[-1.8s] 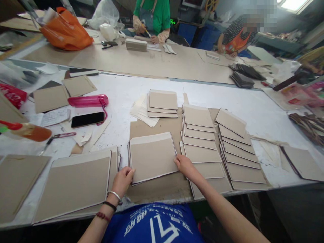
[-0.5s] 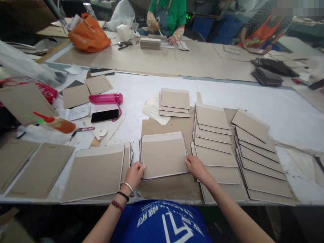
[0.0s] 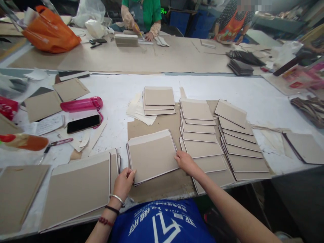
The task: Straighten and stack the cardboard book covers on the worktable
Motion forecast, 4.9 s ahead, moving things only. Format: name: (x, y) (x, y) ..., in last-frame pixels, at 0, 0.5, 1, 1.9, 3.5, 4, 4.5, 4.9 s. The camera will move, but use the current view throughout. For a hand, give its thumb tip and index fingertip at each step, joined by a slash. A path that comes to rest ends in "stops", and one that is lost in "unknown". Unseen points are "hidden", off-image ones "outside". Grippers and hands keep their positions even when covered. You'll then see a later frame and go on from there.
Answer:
beige book cover with white border: (153, 156) (153, 156) (155, 155) (152, 153) (152, 160) (150, 169) (151, 172) (150, 166)
left hand: (136, 170)/(133, 177) (132, 174)/(145, 161) (136, 173)/(152, 163) (149, 163)/(150, 153) unknown

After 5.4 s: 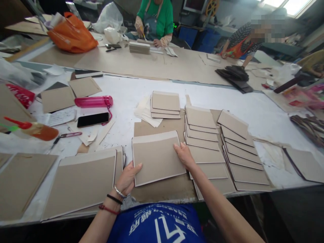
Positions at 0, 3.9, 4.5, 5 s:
beige book cover with white border: (158, 158) hidden hidden (168, 99)
beige cardboard sheet: (85, 86) (83, 84) (65, 52) (132, 113)
right hand: (176, 144)/(175, 145) (74, 91)/(81, 89) (71, 52)/(75, 55) (139, 94)/(141, 99)

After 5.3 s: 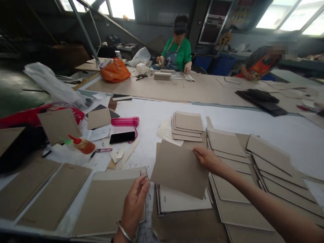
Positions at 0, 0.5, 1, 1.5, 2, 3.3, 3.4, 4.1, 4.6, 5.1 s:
beige cardboard sheet: (180, 169) (192, 183) (184, 180) (184, 187) stops
left hand: (148, 183)/(146, 177) (163, 200)/(160, 202) (163, 198)/(160, 200) (166, 202)/(164, 208) stops
right hand: (194, 151)/(194, 156) (210, 157)/(206, 153) (214, 193)/(216, 203) (212, 201)/(214, 206) (211, 201)/(213, 205) (210, 202)/(210, 206) stops

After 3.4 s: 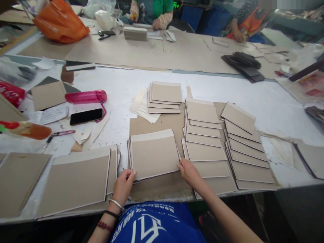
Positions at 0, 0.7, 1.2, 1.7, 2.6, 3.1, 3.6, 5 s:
left hand: (137, 171)/(134, 178) (136, 172)/(134, 177) (136, 171)/(133, 177) (135, 171)/(133, 177) (136, 171)/(133, 177) (136, 171)/(133, 178) (136, 172)/(135, 167) (138, 173)/(151, 165)
right hand: (180, 165)/(179, 167) (179, 165)/(179, 166) (179, 164)/(180, 166) (179, 164)/(180, 166) (179, 164)/(179, 166) (179, 164)/(179, 166) (179, 164)/(179, 165) (162, 150)/(164, 142)

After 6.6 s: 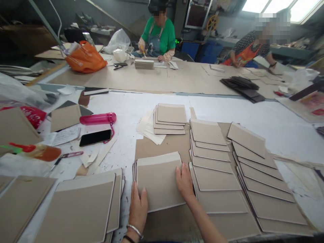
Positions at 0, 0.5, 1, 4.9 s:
beige cardboard sheet: (159, 184) (159, 188) (159, 160) hidden
beige cardboard sheet: (66, 117) (66, 117) (66, 117) (52, 114)
left hand: (142, 191)/(135, 180) (143, 189)/(138, 183) (137, 158)/(136, 155) unknown
right hand: (178, 168)/(181, 162) (181, 169)/(182, 162) (178, 148)/(175, 151) (63, 121)/(69, 121)

